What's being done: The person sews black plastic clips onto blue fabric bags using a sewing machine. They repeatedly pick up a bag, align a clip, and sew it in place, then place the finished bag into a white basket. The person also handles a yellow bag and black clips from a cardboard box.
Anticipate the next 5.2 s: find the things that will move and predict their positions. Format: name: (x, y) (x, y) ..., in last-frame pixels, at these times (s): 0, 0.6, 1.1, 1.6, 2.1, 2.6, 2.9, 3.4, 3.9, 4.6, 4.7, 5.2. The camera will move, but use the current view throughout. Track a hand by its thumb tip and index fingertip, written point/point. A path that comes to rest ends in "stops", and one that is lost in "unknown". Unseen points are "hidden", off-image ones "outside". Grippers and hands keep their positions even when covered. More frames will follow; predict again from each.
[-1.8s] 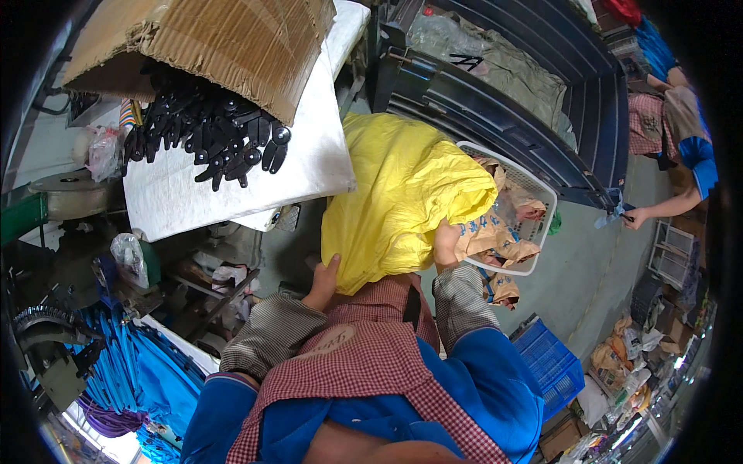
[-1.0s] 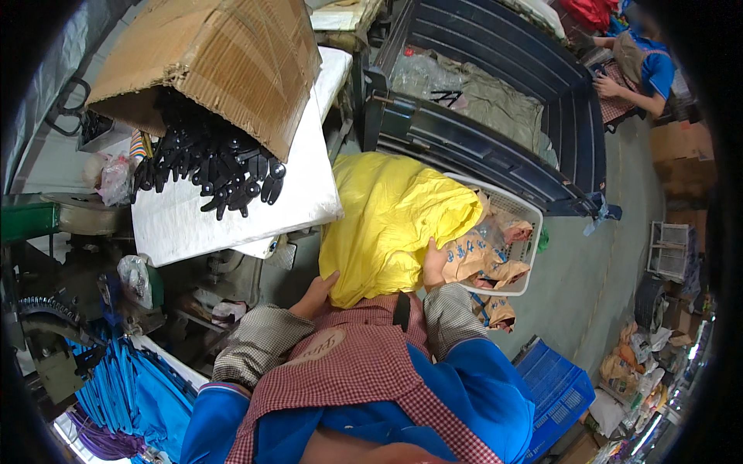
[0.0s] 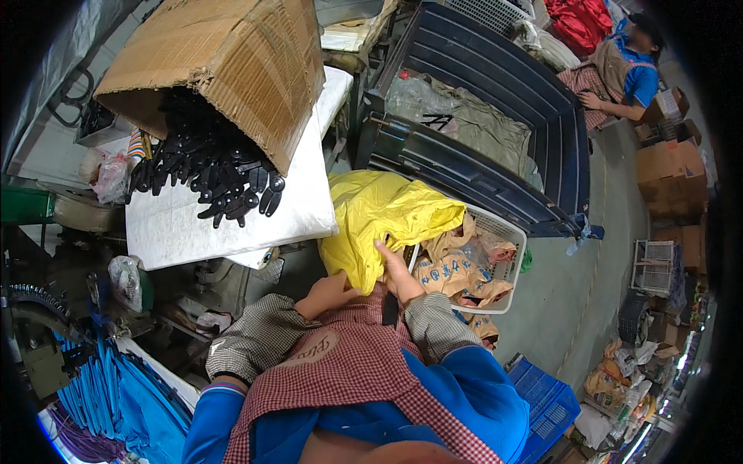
yellow woven sack: (381, 220) (399, 224) (400, 225) (400, 221) (397, 234) (389, 238) (382, 237) (391, 228) (404, 219) (365, 258) (366, 268) (377, 249)
left hand: (356, 290)/(342, 284) (266, 341)/(266, 344) (278, 340)/(279, 336) (275, 355)/(274, 351) (271, 340)/(271, 337) (262, 344)/(262, 340) (267, 305)/(272, 305) (261, 341)/(261, 342) (268, 363)/(267, 358) (258, 335)/(259, 330) (253, 338)/(253, 333) (246, 340)/(248, 336)
right hand: (381, 243)/(385, 242) (446, 254)/(454, 249) (431, 254)/(445, 249) (424, 252)/(435, 247) (415, 291)/(420, 288) (398, 296)/(400, 295) (388, 280)/(381, 281) (419, 253)/(423, 246) (425, 257)/(433, 254) (358, 308)/(371, 297) (367, 325)/(373, 317) (378, 307)/(383, 300)

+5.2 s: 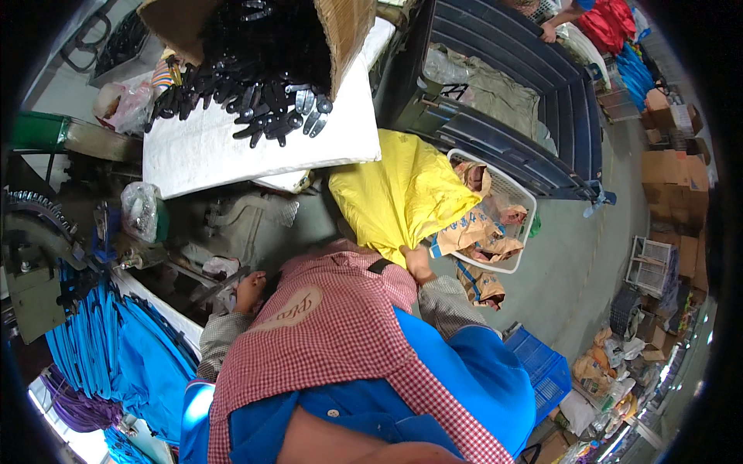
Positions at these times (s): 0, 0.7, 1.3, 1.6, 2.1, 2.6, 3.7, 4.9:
yellow woven sack: (401, 191) (397, 190) (408, 170) (402, 165) (407, 183) stops
left hand: (262, 279)/(263, 275) (263, 265)/(265, 260) (260, 281)/(261, 277) (270, 290)/(271, 281) (288, 298)/(283, 294) (289, 314)/(287, 310) (233, 304)/(231, 299) (269, 275)/(271, 270)
right hand: (402, 247)/(405, 241) (396, 244)/(400, 237) (457, 187)/(457, 186) (411, 180)/(430, 160) (420, 218)/(429, 214) (313, 134)/(309, 114) (241, 160)/(237, 138) (449, 172)/(467, 161)

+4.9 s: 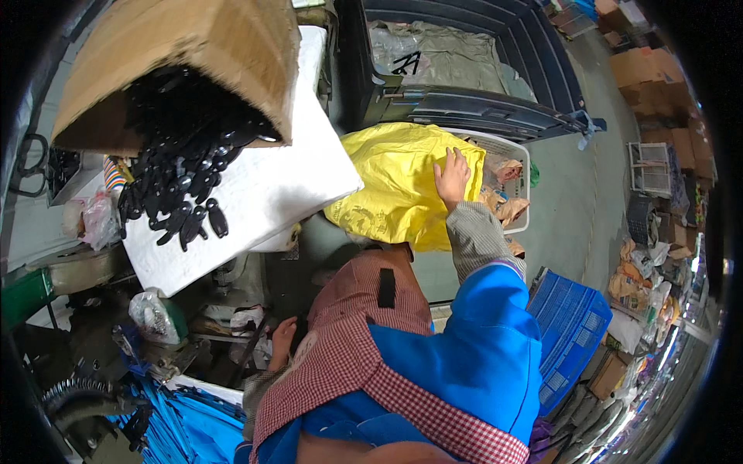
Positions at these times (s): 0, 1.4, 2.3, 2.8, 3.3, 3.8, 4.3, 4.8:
yellow woven sack: (401, 183) (372, 232) (374, 228) (374, 225) (374, 218) stops
left hand: (296, 324)/(295, 317) (356, 255)/(349, 264) (360, 240)/(353, 243) (363, 246)/(355, 247) (359, 241)/(356, 241) (356, 248)/(352, 248) (354, 248)/(351, 249) (363, 266)/(340, 247)
right hand: (436, 165)/(451, 148) (399, 223)/(400, 223) (386, 214)/(393, 208) (388, 219)/(396, 214) (391, 213)/(400, 209) (393, 211)/(403, 206) (397, 210)/(406, 204) (407, 225)/(416, 207)

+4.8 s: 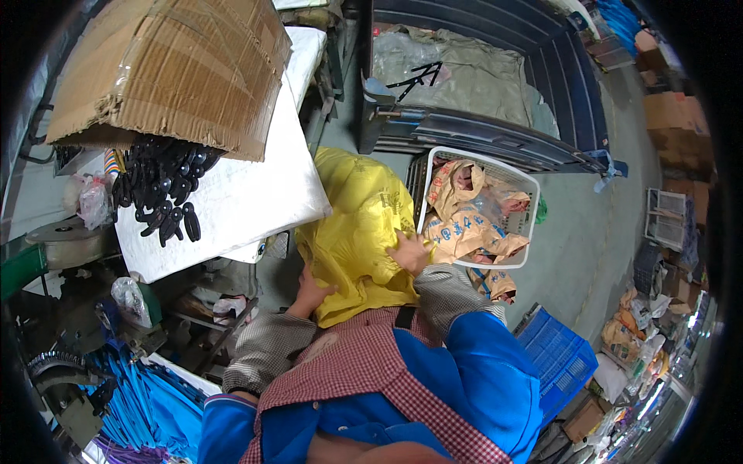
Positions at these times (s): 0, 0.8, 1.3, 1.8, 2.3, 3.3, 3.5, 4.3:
yellow woven sack: (358, 232) (354, 216) (356, 219) (353, 219) (354, 219) (373, 211) (371, 212) (319, 221)
left hand: (334, 283)/(316, 260) (320, 299)/(312, 279) (316, 297)/(310, 277) (317, 298)/(310, 278) (319, 300)/(309, 278) (337, 234)/(339, 214) (346, 257)/(346, 230) (293, 355)/(291, 349)
right hand: (388, 248)/(403, 230) (380, 253)/(392, 251) (380, 250)/(390, 249) (383, 251)/(392, 248) (388, 255)/(392, 249) (364, 265)/(356, 223) (396, 245)/(384, 233) (202, 216)/(192, 216)

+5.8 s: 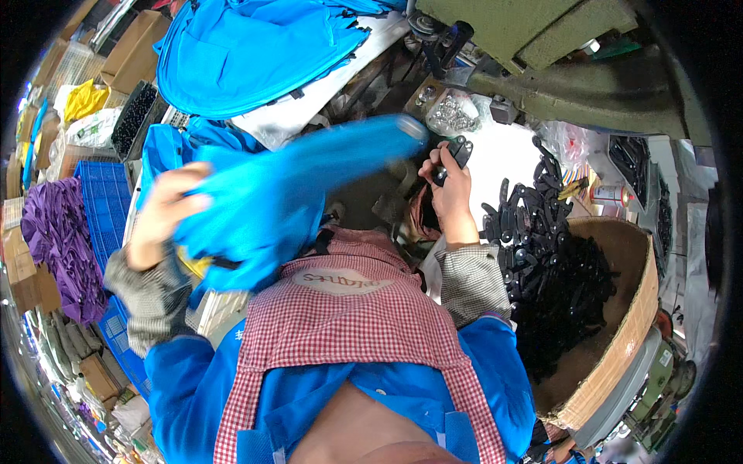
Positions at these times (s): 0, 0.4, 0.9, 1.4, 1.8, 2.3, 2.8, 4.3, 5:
blue fabric bag: (267, 197) (396, 164) (411, 159) (395, 137) (402, 134) (396, 141) (401, 139) (391, 118) (398, 119)
black plastic hinged clip: (453, 159) (456, 178) (476, 146) (474, 145) (472, 144) (428, 127) (417, 131) (373, 145) (400, 129)
left hand: (201, 201)/(199, 198) (398, 175)/(394, 170) (425, 153)/(422, 158) (430, 108)/(432, 119) (418, 122)/(426, 131) (418, 116)/(429, 125) (420, 120)/(427, 131) (414, 122)/(420, 114) (435, 96)/(438, 97)
right hand: (449, 152)/(443, 144) (430, 169)/(439, 155) (442, 137)/(455, 127) (446, 100)/(457, 94) (478, 128)/(467, 121) (433, 109)/(443, 104) (471, 136)/(463, 132) (438, 137)/(430, 133) (457, 120)/(456, 127)

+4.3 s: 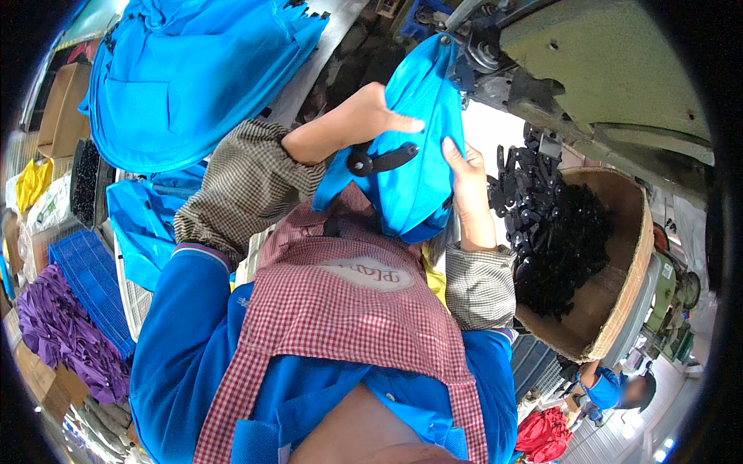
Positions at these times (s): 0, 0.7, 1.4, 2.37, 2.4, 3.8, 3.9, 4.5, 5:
blue fabric bag: (412, 145) (411, 137) (415, 138) (371, 146) (366, 149) (398, 196) (397, 192) (415, 183) (403, 135)
black plastic hinged clip: (378, 160) (400, 133) (419, 132) (373, 188) (368, 188) hidden hidden hidden hidden
left hand: (421, 128)/(420, 113) (433, 90)/(433, 89) (424, 129)/(429, 125) (379, 191)/(377, 152) (372, 190)/(371, 154) (395, 208)/(394, 175) (397, 218)/(391, 191) (424, 182)/(429, 161) (435, 96)/(434, 96)
right hand: (446, 137)/(433, 131) (463, 115)/(460, 120) (448, 112)/(453, 128) (455, 94)/(455, 102) (453, 92)/(451, 98) (362, 239)/(360, 233) (385, 239)/(389, 228) (436, 157)/(433, 145) (447, 83)/(448, 69)

